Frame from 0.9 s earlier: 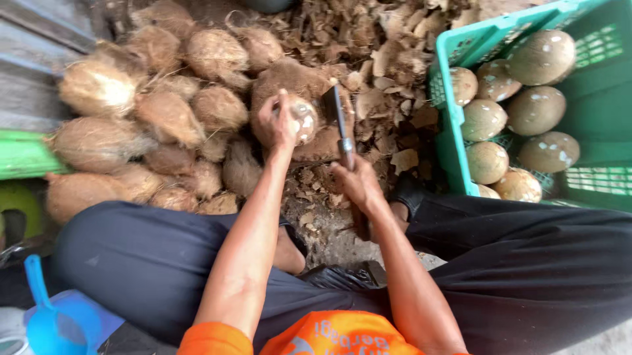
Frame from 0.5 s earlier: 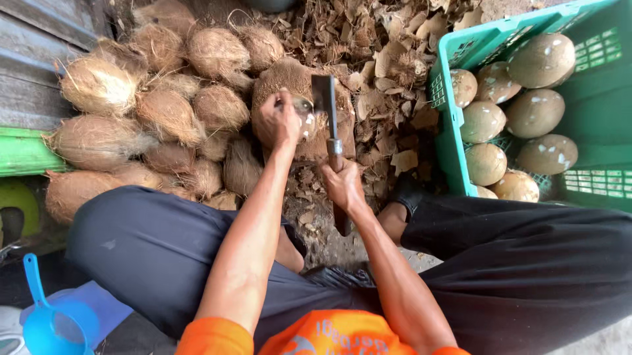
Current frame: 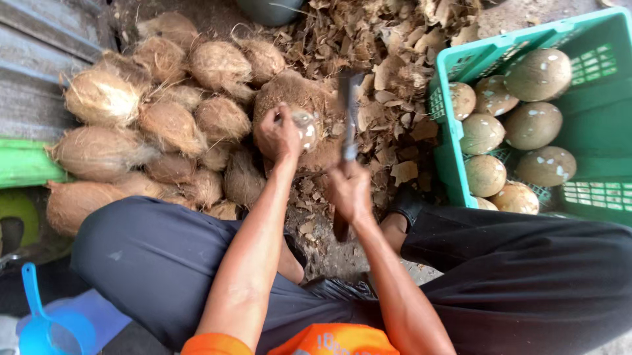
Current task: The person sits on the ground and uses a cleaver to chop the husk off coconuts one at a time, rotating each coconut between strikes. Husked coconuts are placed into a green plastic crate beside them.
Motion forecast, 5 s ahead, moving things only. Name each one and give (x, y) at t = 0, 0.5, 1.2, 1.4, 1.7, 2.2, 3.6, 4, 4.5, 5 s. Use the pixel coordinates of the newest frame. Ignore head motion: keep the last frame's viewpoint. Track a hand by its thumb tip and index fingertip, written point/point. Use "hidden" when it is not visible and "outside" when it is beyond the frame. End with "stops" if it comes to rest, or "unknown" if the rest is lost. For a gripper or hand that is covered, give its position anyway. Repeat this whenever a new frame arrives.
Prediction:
wooden-handled cleaver: (349, 146) (358, 137) (346, 144) (328, 156) (347, 142) (350, 143) (350, 140) (345, 136) (334, 149) (327, 150)
left hand: (282, 102)/(288, 113) (279, 106)/(285, 119) (280, 107)/(284, 120) (280, 108)/(285, 121) (283, 110)/(281, 122) (287, 116)/(277, 123) (290, 100)/(289, 117) (286, 104)/(287, 123) stops
right hand: (330, 165)/(332, 177) (328, 160)/(330, 180) (322, 166)/(327, 180) (319, 173)/(323, 179) (324, 167)/(325, 177) (321, 166)/(325, 180) (333, 164)/(339, 177) (327, 161)/(334, 177) (323, 165)/(323, 178) (319, 168)/(324, 182)

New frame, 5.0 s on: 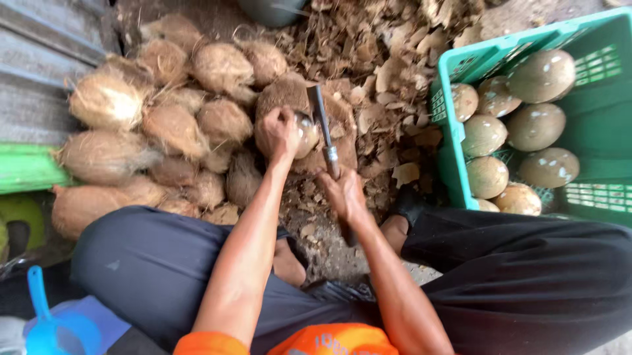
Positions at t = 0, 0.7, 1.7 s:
wooden-handled cleaver: (329, 150) (350, 143) (330, 157)

